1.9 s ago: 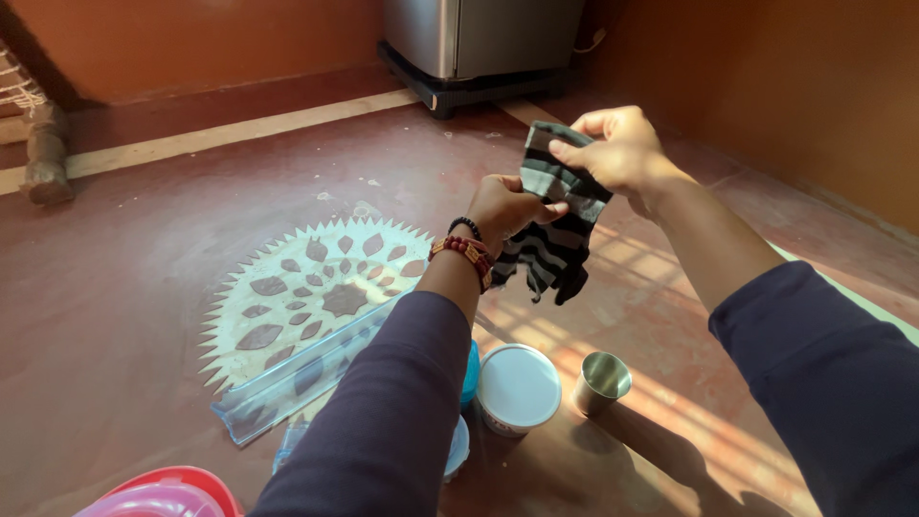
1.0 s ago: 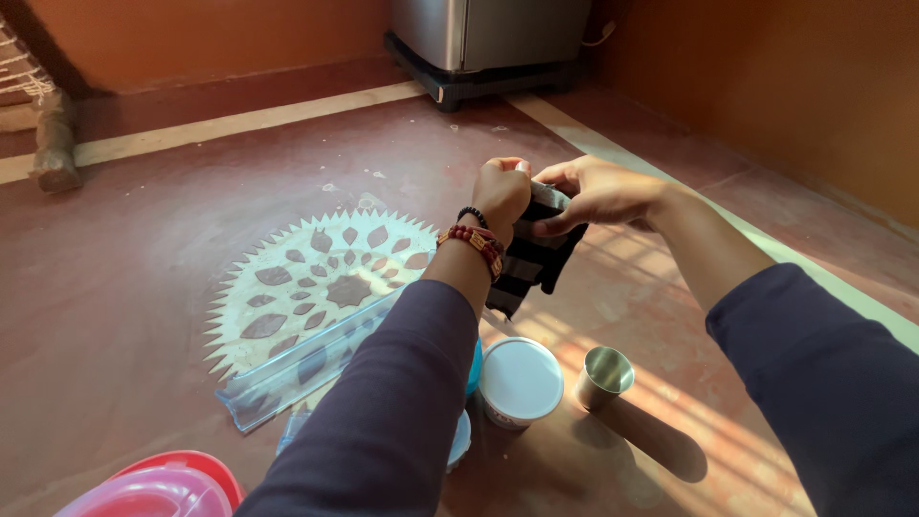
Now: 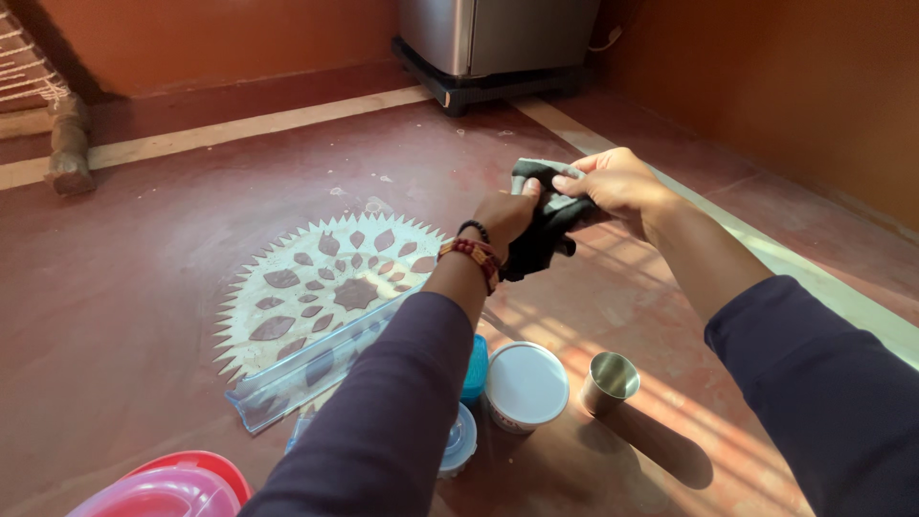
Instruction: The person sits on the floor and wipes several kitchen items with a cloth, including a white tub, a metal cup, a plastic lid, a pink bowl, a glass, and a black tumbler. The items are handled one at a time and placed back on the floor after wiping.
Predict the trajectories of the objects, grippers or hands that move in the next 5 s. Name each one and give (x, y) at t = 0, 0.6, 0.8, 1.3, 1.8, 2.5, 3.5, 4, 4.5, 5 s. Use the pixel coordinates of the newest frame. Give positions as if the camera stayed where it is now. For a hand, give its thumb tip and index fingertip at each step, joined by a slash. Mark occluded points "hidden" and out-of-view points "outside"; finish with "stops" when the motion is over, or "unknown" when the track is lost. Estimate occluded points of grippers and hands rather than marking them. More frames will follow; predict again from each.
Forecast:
black and grey striped cloth: (546, 218) (509, 254) (482, 266) (500, 298) (515, 313) (570, 334) (533, 334) (525, 341) (548, 345) (534, 309)
small clear bottle with white cap: hidden (442, 334) (442, 334) (442, 334) (435, 310) (500, 323) (508, 340) (500, 334) (512, 334) (513, 334)
left hand: (537, 181)/(524, 207) (503, 225)/(504, 225) (483, 236)/(491, 232) (458, 305)/(443, 289) (444, 348)/(437, 298) (516, 355)/(503, 321) (523, 375)/(505, 350) (523, 369)/(515, 342) stops
right hand: (557, 183)/(551, 189) (499, 218)/(481, 206) (486, 234)/(464, 211) (503, 272)/(495, 253) (513, 261)/(500, 276) (556, 287)/(548, 288) (530, 317)/(523, 286) (517, 344)/(509, 310) (537, 331)/(533, 324) (528, 320)/(521, 293)

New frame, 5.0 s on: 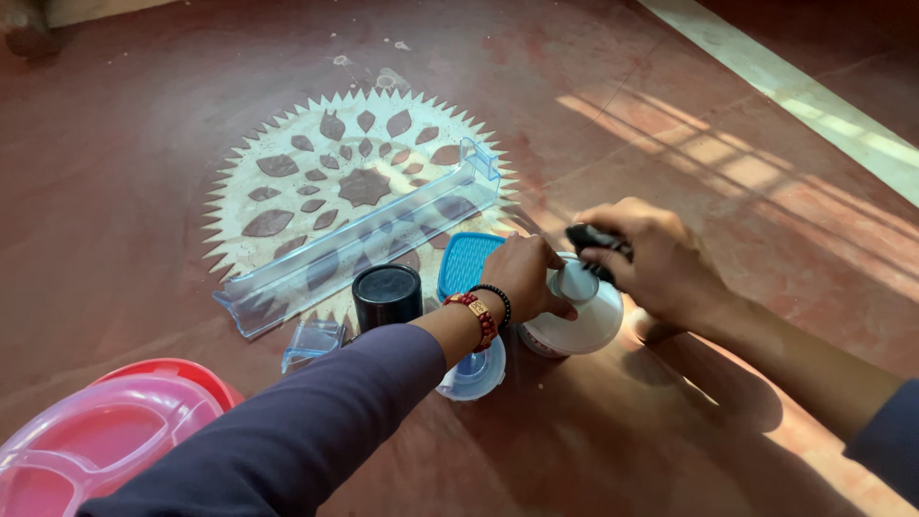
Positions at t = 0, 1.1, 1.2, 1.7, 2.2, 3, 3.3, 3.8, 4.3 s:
black and grey striped cloth: (596, 246) (586, 291) (586, 289) (601, 284) (668, 306) (643, 301) (642, 298) (631, 261) (668, 304)
small clear bottle with white cap: (573, 283) (561, 285) (561, 285) (569, 280) (589, 289) (605, 260) (600, 241) (584, 235) (632, 248)
left hand: (570, 320)/(557, 272) (568, 320)/(549, 276) (568, 321)/(552, 271) (575, 319)/(559, 268) (584, 307)/(579, 279) (623, 264)/(612, 252) (611, 254)/(588, 234) (577, 215)/(583, 225) (634, 275)/(638, 234)
right hand: (586, 259)/(580, 223) (582, 290)/(567, 260) (584, 302)/(565, 270) (632, 303)/(584, 280) (645, 273)/(634, 252) (650, 251)/(613, 254) (642, 244)/(609, 250) (620, 251)/(623, 203) (657, 246)/(613, 257)

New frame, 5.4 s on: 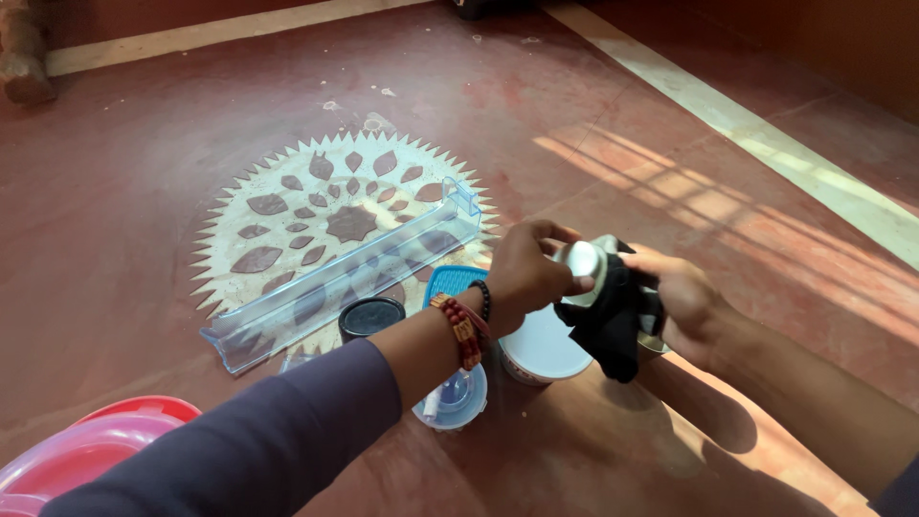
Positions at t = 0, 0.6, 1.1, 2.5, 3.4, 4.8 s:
black and grey striped cloth: (613, 313) (679, 264) (637, 251) (612, 259) (682, 338) (635, 363)
small clear bottle with white cap: (582, 269) (603, 224) hidden hidden hidden hidden
left hand: (588, 283)/(575, 245) (601, 236)/(594, 199) (590, 248)/(590, 233) (583, 261)/(580, 257) (601, 320)/(598, 304) (544, 348)/(491, 271)
right hand: (626, 258)/(599, 257) (670, 230)/(649, 225) (605, 231)/(611, 229) (599, 249)/(592, 238) (622, 282)/(611, 254) (555, 278)/(552, 247)

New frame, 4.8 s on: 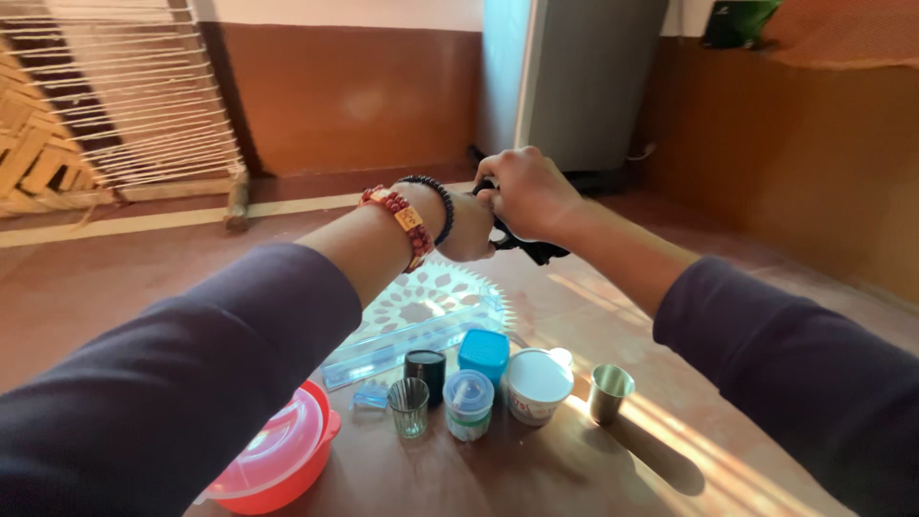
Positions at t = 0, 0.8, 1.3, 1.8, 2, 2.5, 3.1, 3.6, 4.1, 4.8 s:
black and grey striped cloth: (526, 243) (404, 292) (337, 344) (327, 377) (328, 378) (361, 374) (419, 339) (426, 303) (415, 300) (443, 321)
translucent round divided plastic lid: (273, 442) (273, 442) (266, 399) (276, 396) (290, 403) (321, 388) (311, 378) (422, 348) (431, 349) (428, 341)
left hand: (490, 250)/(470, 222) (369, 310)/(350, 306) (276, 351)/(246, 333) (230, 383)/(158, 382) (237, 383)/(165, 399) (261, 389)/(212, 394) (265, 353)/(219, 331) (382, 288)/(365, 286) (395, 290)/(395, 302) (380, 283)/(383, 292)
right hand: (482, 193)/(483, 184) (371, 267)/(364, 255) (305, 317)/(302, 309) (294, 347)/(293, 337) (302, 347)/(298, 337) (332, 350)/(326, 335) (404, 312)/(405, 293) (425, 284)/(422, 268) (416, 301)/(410, 276) (435, 297)/(435, 286)

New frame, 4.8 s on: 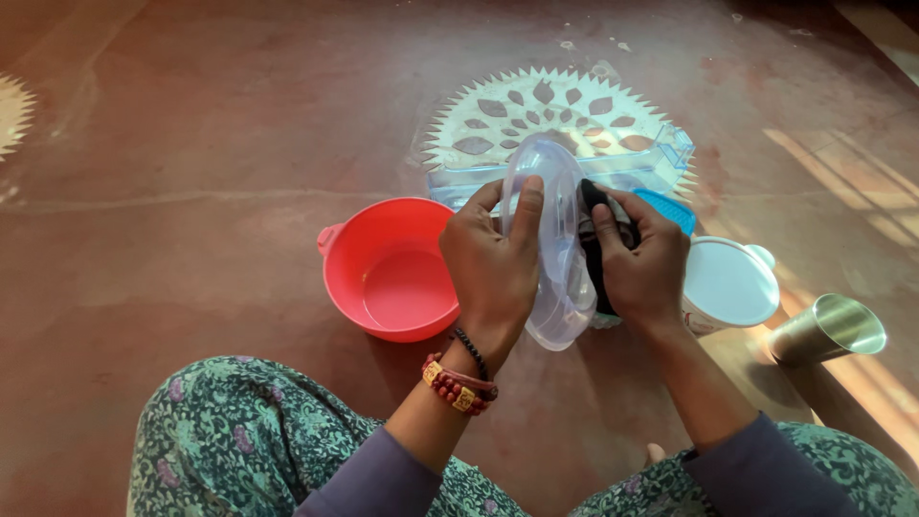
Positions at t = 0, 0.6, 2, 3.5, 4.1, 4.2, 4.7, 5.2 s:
black and grey striped cloth: (600, 244) (570, 244) (623, 260) (652, 269) (635, 298) (638, 300) (651, 290) (642, 189)
translucent round divided plastic lid: (550, 241) (533, 217) (567, 234) (596, 199) (594, 209) (598, 215) (567, 227) (580, 247)
left hand: (538, 180)/(532, 189) (523, 151)/(515, 151) (556, 180)/(557, 191) (627, 258)/(628, 244) (600, 247)/(575, 193) (553, 199)/(501, 151) (456, 172)/(496, 193) (516, 176)/(537, 190)
right hand: (600, 207)/(602, 190) (571, 228)/(566, 194) (616, 221)/(624, 201) (680, 206)/(656, 187) (658, 221)/(632, 215) (657, 223)/(634, 218) (646, 217)/(641, 220) (640, 208)/(645, 175)

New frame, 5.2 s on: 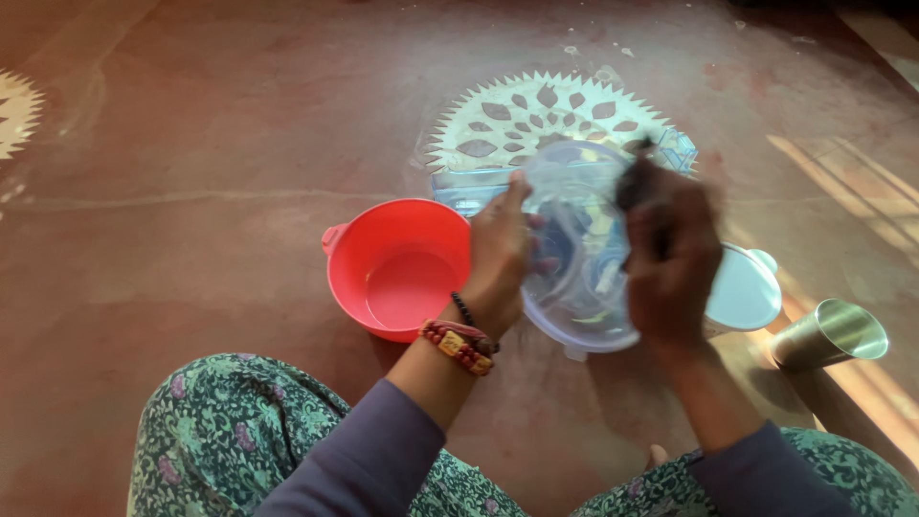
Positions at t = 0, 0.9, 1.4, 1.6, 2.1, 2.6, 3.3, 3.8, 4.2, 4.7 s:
black and grey striped cloth: (642, 190) (618, 257) (589, 268) (580, 262) (642, 223) (664, 231) (628, 224) (637, 252) (657, 259) (685, 268)
translucent round divided plastic lid: (580, 247) (587, 230) (582, 172) (585, 188) (621, 253) (619, 245) (594, 273) (610, 241) (632, 198) (591, 205)
left hand: (517, 176)/(539, 191) (570, 158)/(561, 155) (545, 126)/(541, 122) (554, 140)/(548, 135) (617, 176)/(602, 172) (613, 165)/(602, 163) (607, 182)/(598, 197) (619, 169)/(597, 172) (672, 176)/(638, 154) (676, 235)/(661, 162)
right hand: (640, 208)/(645, 175) (621, 229)/(623, 206) (590, 236)/(598, 229) (563, 253)/(573, 211) (657, 206)/(656, 169) (667, 204)/(669, 179) (629, 234)/(614, 204) (641, 219)/(644, 206) (660, 212)/(664, 200) (761, 183)/(683, 164)

